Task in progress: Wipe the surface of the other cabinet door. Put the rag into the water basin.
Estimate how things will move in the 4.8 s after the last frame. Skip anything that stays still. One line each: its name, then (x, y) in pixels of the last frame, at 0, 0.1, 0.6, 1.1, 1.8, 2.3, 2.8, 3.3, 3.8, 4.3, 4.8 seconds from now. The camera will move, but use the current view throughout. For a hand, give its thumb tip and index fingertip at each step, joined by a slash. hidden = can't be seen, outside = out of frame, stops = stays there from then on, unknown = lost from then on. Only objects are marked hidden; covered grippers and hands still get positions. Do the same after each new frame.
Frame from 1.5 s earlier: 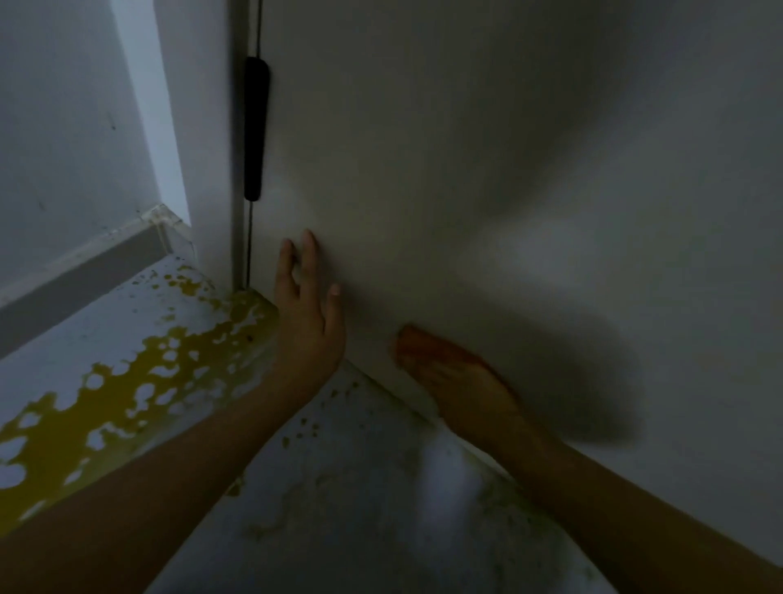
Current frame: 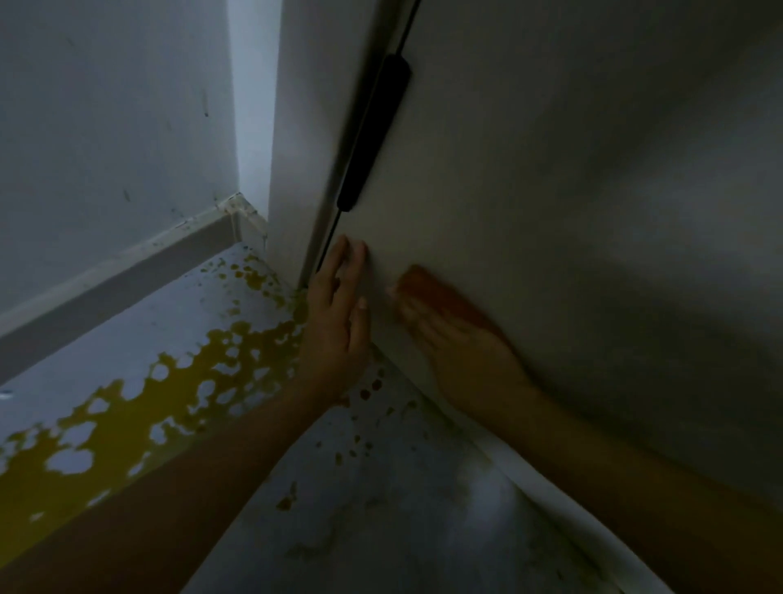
red rag: (440, 298) (410, 317) (540, 475) (534, 457) (674, 572) outside hidden hidden hidden hidden hidden
left hand: (359, 287)/(352, 244) (372, 294)/(354, 247) (488, 395)/(428, 332) (504, 409)/(436, 342) (581, 525)/(537, 444) outside unknown
right hand: (419, 345)/(401, 297) (399, 361)/(375, 315) (546, 508)/(494, 480) (516, 493)/(514, 458) outside/(632, 590) outside unknown

